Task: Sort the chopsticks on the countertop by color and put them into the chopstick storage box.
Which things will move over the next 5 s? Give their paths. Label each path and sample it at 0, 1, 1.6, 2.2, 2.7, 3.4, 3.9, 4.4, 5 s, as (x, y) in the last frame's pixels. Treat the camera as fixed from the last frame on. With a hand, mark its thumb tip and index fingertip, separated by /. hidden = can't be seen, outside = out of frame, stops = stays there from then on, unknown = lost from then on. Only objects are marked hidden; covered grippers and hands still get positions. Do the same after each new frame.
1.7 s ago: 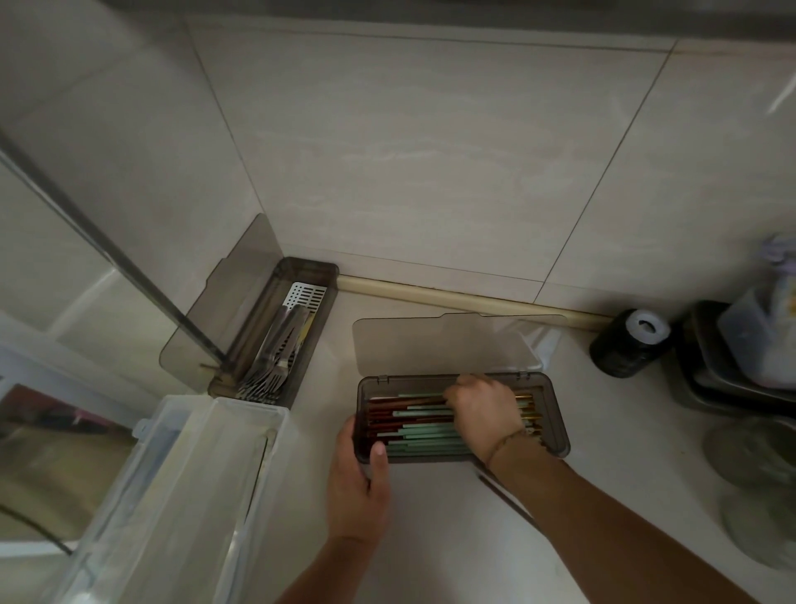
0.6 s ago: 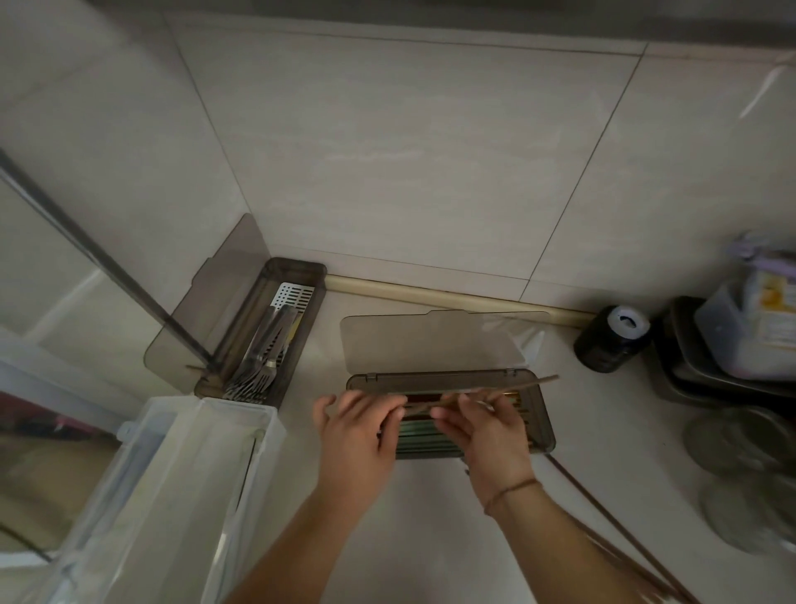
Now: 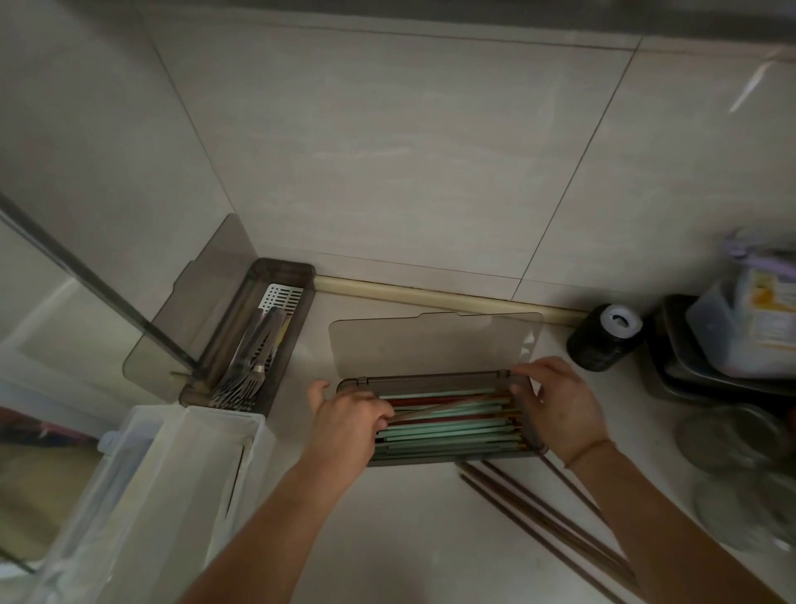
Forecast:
brown wooden chopstick: (585, 499) hidden (620, 488) (485, 403) (444, 405) (437, 406) (437, 406) hidden hidden
brown wooden chopstick: (557, 514) (557, 514) (557, 514) (557, 514) (557, 514) (573, 528) (587, 456) (464, 397) (444, 402)
left hand: (379, 418)/(391, 417) (380, 397)/(383, 394) (530, 540)/(542, 534) (430, 423)/(436, 406) (394, 407)/(403, 401) (510, 554)/(506, 546) (540, 503)/(532, 461) (411, 408)/(413, 408) (408, 411)/(406, 410)
right hand: (520, 383)/(514, 373) (506, 383)/(501, 391) (610, 494)/(613, 494) (531, 387)/(523, 373) (508, 401)/(503, 405) (544, 549)/(543, 523) (573, 468)/(574, 462) (530, 381)/(529, 375) (511, 390)/(503, 389)

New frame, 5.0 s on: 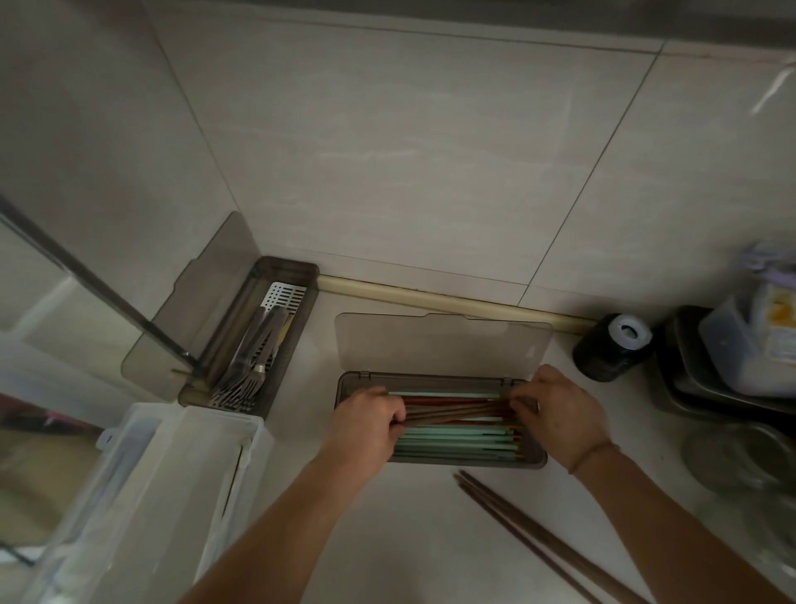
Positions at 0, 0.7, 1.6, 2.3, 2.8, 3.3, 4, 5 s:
brown wooden chopstick: (550, 533) (564, 551) (473, 411) hidden hidden hidden hidden hidden
brown wooden chopstick: (546, 539) (546, 539) (546, 539) (546, 539) (556, 548) (489, 415) (441, 415) hidden
left hand: (409, 418)/(406, 416) (503, 569)/(504, 571) (410, 431)/(411, 412) (461, 490)/(465, 482) (509, 595)/(500, 589) (434, 464)/(441, 449) (398, 421)/(404, 417) (469, 527)/(471, 492)
right hand: (514, 400)/(506, 398) outside/(537, 568) (504, 394)/(512, 395) (552, 480)/(552, 478) (509, 569)/(514, 537) (523, 405)/(565, 354) (517, 416)/(505, 406) (499, 459)/(497, 466)

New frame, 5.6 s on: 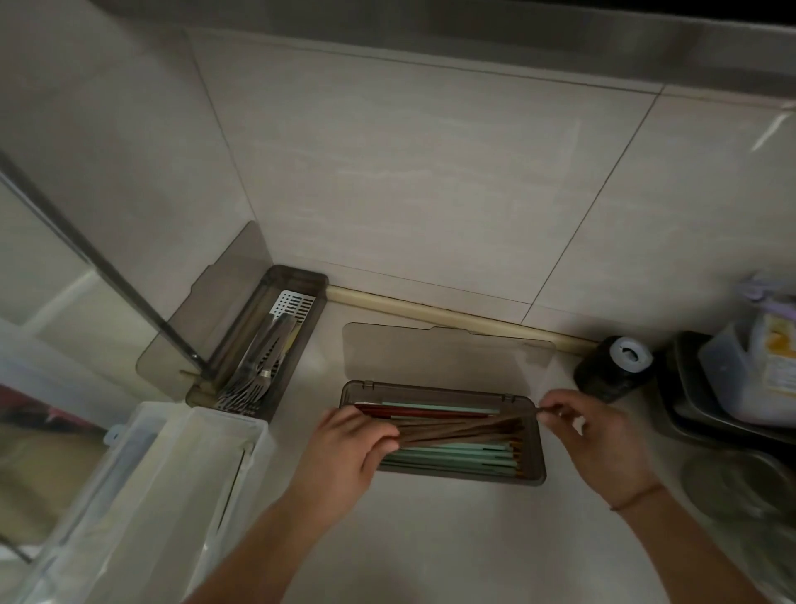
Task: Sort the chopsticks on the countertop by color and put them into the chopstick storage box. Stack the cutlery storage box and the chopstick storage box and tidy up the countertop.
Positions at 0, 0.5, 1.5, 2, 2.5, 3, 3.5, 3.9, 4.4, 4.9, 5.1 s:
smoky gray chopstick box: (440, 431) (440, 431) (441, 432) (443, 424) (457, 339) (460, 353) stops
smoky gray cutlery box with forks: (260, 342) (260, 342) (260, 342) (260, 342) (260, 342) (260, 342) (257, 337) (268, 339) (280, 331) (376, 332) (441, 330)
left hand: (396, 439)/(396, 440) (385, 433)/(381, 434) (361, 432)/(366, 421) (389, 459)/(359, 409) (412, 351)/(379, 316) (195, 364)/(123, 340) (265, 413)/(259, 389) (319, 442)/(320, 421) (355, 457)/(342, 434) (325, 393)/(290, 371) (358, 355)/(351, 335)
right hand: (541, 419)/(540, 413) (514, 427)/(511, 422) (521, 473)/(523, 456) (509, 491)/(525, 452) (518, 384)/(526, 361) (344, 366)/(346, 349) (283, 343)/(276, 373) (278, 355)/(281, 366) (304, 337)/(316, 356) (391, 369)/(409, 369) (510, 366)/(555, 344)

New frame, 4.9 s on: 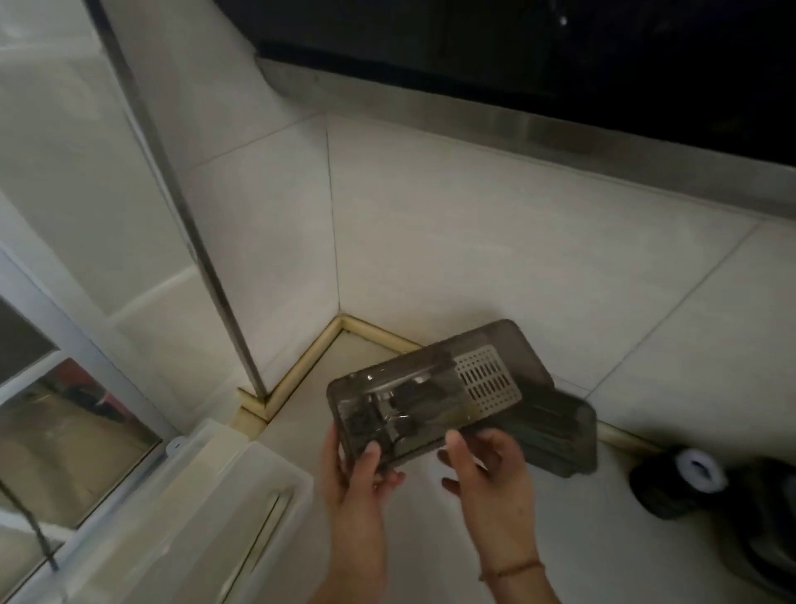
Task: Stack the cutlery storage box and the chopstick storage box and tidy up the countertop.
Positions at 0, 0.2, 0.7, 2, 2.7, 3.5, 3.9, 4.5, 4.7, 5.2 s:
smoky gray cutlery box with forks: (435, 392) (497, 402) (516, 403) (521, 389) stops
clear plastic box with knives: (218, 529) (218, 529) (218, 529) (218, 529) (173, 600) (252, 598) (376, 584) (409, 589) (410, 582) (417, 578)
left hand: (379, 444)/(348, 415) (413, 411)/(408, 389) (462, 420)/(447, 376) (421, 424)/(401, 378) outside (105, 600)/(60, 562) (282, 462)/(289, 436) outside/(315, 582) outside/(322, 569) outside/(334, 557)
right hand: (447, 434)/(462, 437) (567, 456)/(618, 443) (571, 479)/(591, 453) (580, 507)/(589, 490) (276, 519)/(313, 462) (375, 498)/(386, 471) (515, 595)/(505, 583) outside outside outside

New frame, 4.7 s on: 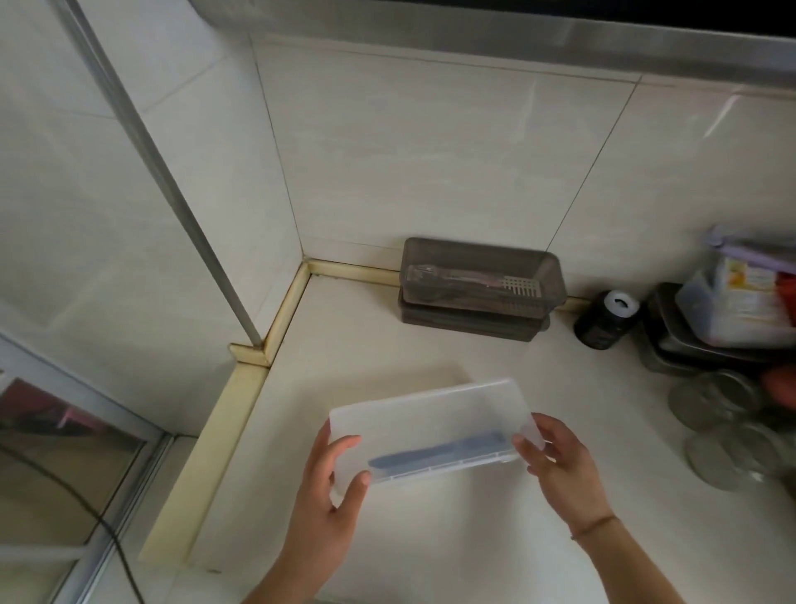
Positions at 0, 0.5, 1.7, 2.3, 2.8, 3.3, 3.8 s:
smoky gray chopstick box: (473, 320) (473, 320) (479, 307) (487, 390) (471, 404) (475, 314) (476, 291)
smoky gray cutlery box with forks: (481, 276) (481, 276) (484, 263) (491, 333) (481, 348) (484, 263) (485, 241)
clear plastic box with knives: (433, 433) (437, 432) (464, 404) (464, 404) (465, 416) (468, 333) (472, 313)
left hand: (366, 473)/(364, 441) (399, 487)/(370, 432) (422, 256)/(419, 277) (408, 332)/(395, 366) (408, 421)/(383, 383) (421, 318)/(409, 301) (423, 292)/(402, 278)
right hand: (515, 439)/(521, 421) (515, 440)/(526, 421) (551, 276)/(546, 289) (593, 363)/(570, 371) (535, 439)/(550, 401) (530, 338)/(533, 331) (528, 307)/(540, 302)

